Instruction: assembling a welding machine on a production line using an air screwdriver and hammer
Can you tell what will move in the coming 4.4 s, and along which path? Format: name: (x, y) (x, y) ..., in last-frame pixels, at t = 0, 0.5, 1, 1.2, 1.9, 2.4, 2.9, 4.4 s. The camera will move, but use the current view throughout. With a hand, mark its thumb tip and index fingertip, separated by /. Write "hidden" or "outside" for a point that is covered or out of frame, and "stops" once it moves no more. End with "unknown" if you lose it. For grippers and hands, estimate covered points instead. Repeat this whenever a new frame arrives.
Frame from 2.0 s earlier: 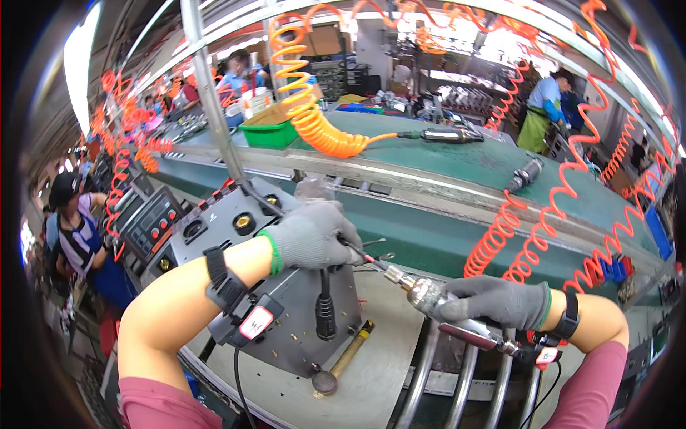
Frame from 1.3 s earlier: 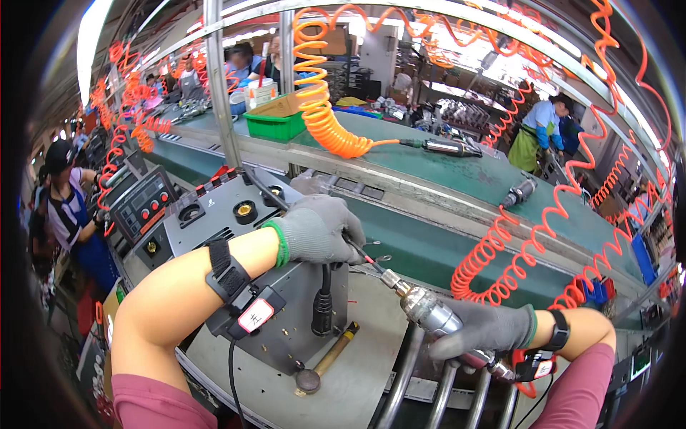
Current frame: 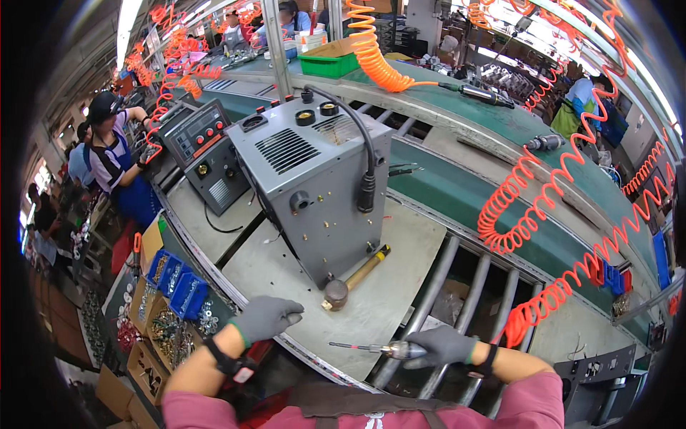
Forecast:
air screwdriver with long bit: (405, 351) (341, 338) (341, 331) stops
grey welding machine with vented panel: (316, 193) (315, 184) (316, 178) (316, 176) (314, 177) (320, 171) (324, 178) (317, 176)
left hand: (299, 319)/(300, 308) (285, 224)/(279, 205) (301, 211)/(299, 186) (304, 212)/(300, 182) (292, 198)/(293, 162) (310, 223)/(293, 188) (331, 214)/(297, 190) (305, 207)/(282, 184)
right hand: (409, 367)/(406, 344) (344, 346)/(350, 331) (312, 215)/(311, 187) (322, 204)/(316, 181) (328, 190)/(330, 163) (301, 199)/(331, 162) (300, 204)/(322, 136) (298, 200)/(323, 184)

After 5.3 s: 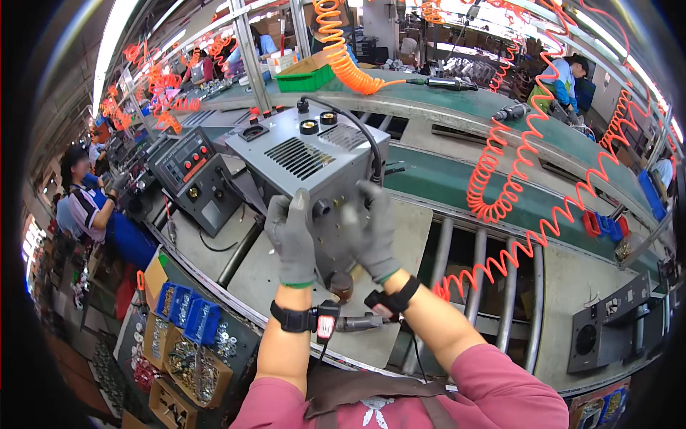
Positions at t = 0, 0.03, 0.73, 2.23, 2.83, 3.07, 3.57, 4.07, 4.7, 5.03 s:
air screwdriver with long bit: (359, 323) (359, 323) (359, 323) (359, 323) (359, 323) (359, 323) (359, 323) (359, 323) (385, 339) (383, 340)
grey welding machine with vented panel: (311, 188) (309, 187) (322, 194) (358, 224) (373, 230) (360, 223) (385, 200) (369, 213) (371, 219) (360, 224)
left hand: (298, 191)/(299, 207) (299, 191)/(300, 207) (372, 207)/(360, 201) (377, 278)/(360, 273) (382, 280)/(357, 291) (386, 297)/(354, 304) (346, 297)/(334, 275) (336, 286)/(321, 272) (311, 271)/(320, 251) (318, 270)/(324, 249)
right hand: (338, 212)/(353, 185) (345, 206)/(360, 181) (303, 183)/(280, 162) (304, 211)/(301, 201) (264, 212)/(262, 185) (325, 212)/(300, 177) (303, 235)/(294, 183) (428, 311)/(430, 295) (385, 347)/(385, 334) (387, 348)/(387, 335)

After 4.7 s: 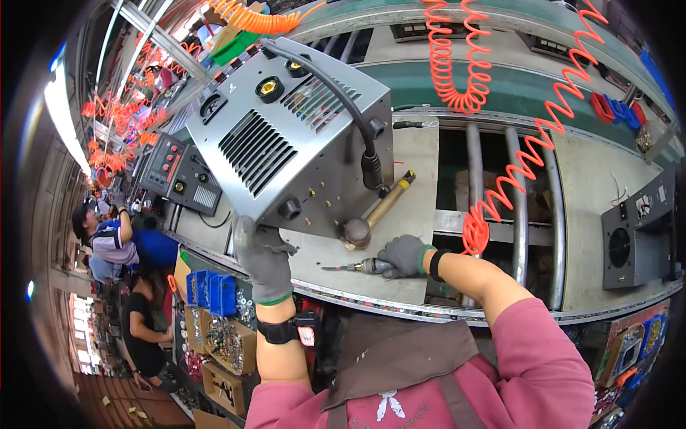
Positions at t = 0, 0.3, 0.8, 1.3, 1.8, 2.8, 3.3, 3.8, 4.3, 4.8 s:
air screwdriver with long bit: (375, 266) (375, 267) (408, 281) (413, 300) (416, 299) (414, 279) (402, 282) (407, 291) (413, 288) (403, 266)
grey welding machine with vented panel: (300, 145) (292, 154) (304, 147) (299, 141) (319, 128) stops
left hand: (237, 214)/(252, 194) (244, 212)/(257, 189) (270, 212)/(285, 183) (281, 191)/(300, 179) (330, 229)/(325, 224) (351, 247)/(345, 242) (300, 223)/(306, 236) (309, 227)/(320, 228) (295, 219)/(314, 216) (257, 190)/(281, 176)
right hand: (387, 275)/(385, 260) (390, 275)/(389, 261) (420, 293)/(422, 273) (423, 315)/(429, 297) (425, 316)/(436, 298) (418, 301)/(430, 280) (411, 303)/(422, 279) (413, 311)/(426, 287) (422, 309)/(432, 283) (419, 291)/(430, 258)

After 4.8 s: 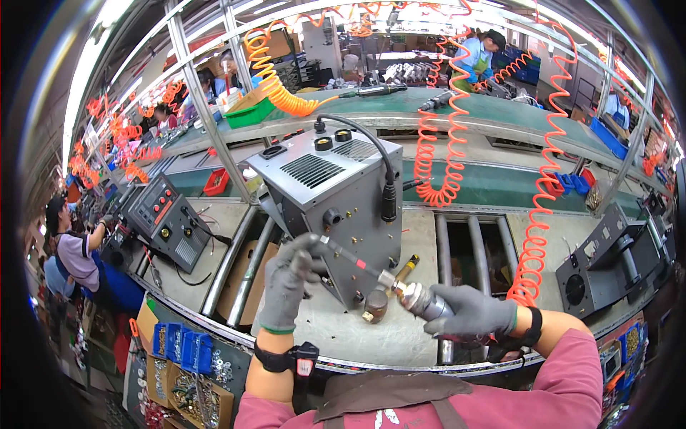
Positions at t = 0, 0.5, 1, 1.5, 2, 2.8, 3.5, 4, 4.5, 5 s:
air screwdriver with long bit: (427, 304) (420, 273) (406, 271) (404, 273) (407, 277) (414, 285) (397, 266) (402, 290) (403, 340) (386, 350)
grey welding machine with vented panel: (332, 209) (331, 207) (327, 205) (328, 204) (320, 202) (320, 202) (310, 196) (319, 211) stops
left hand: (307, 248)/(315, 242) (302, 201)/(313, 205) (307, 202)/(314, 211) (312, 203)/(318, 212) (358, 253)/(332, 231) (385, 287)/(389, 252) (298, 197)/(314, 199) (265, 240)/(284, 238) (312, 309)/(308, 308) (298, 340)/(291, 337)
right hand: (428, 331)/(430, 309) (417, 294)/(421, 276) (400, 261)/(407, 296) (382, 276)/(398, 291) (393, 259)/(402, 298) (415, 279)/(410, 307) (409, 250)/(409, 299) (407, 317)/(414, 317) (407, 343)/(410, 351) (391, 361)/(399, 360)

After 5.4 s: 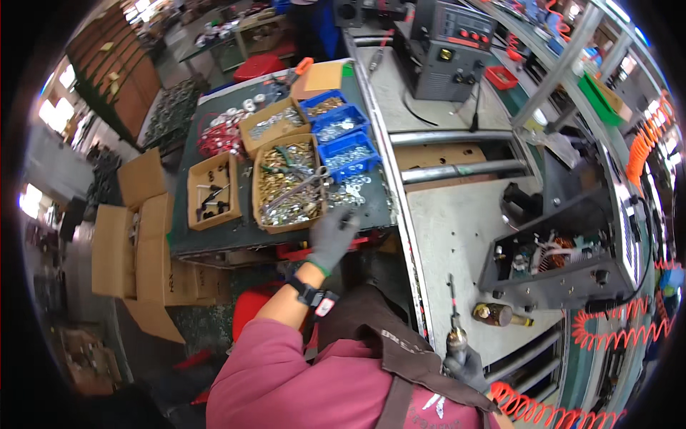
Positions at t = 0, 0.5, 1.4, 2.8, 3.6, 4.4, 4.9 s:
air screwdriver with long bit: (458, 345) (437, 349) (429, 356) (495, 369) (548, 371) (544, 379) (516, 397)
left hand: (357, 218)/(351, 209) (431, 265)/(435, 256) (440, 284)/(441, 275) (535, 282)/(518, 285) (609, 221)/(603, 221) (593, 254)/(587, 248) (571, 268)/(569, 246)
right hand: (446, 360)/(446, 350) (423, 355)/(429, 352) (415, 359)/(418, 364) (482, 383)/(486, 379) (537, 380)/(532, 378) (535, 388)/(522, 388) (505, 408)/(500, 402)

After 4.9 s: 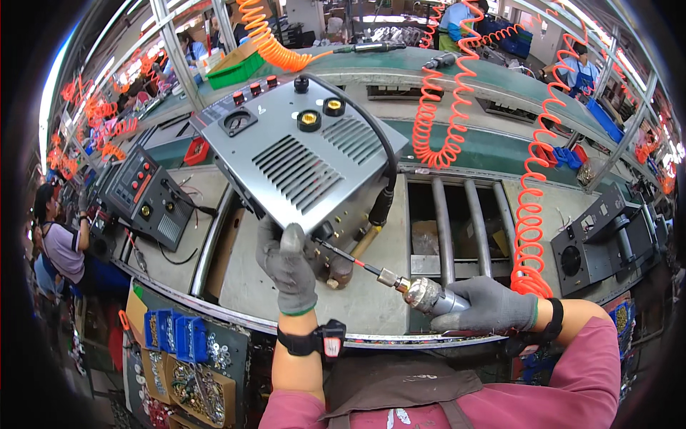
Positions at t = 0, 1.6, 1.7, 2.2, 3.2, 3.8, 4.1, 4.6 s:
air screwdriver with long bit: (437, 300) (415, 307) (411, 314) (405, 336) (409, 336) (434, 337) (440, 264) (394, 106)
left hand: (290, 224)/(285, 207) (276, 224)/(273, 209) (280, 227)/(276, 209) (282, 226)/(297, 237) (289, 228)/(301, 233) (280, 217)/(274, 204) (269, 194)/(251, 182) (244, 147)/(241, 140)
right hand: (434, 327)/(441, 314) (418, 319)/(420, 329) (425, 305)/(416, 339) (412, 346)/(405, 365) (404, 357)/(404, 352) (433, 355)/(432, 344) (430, 294)/(428, 273) (385, 116)/(387, 118)

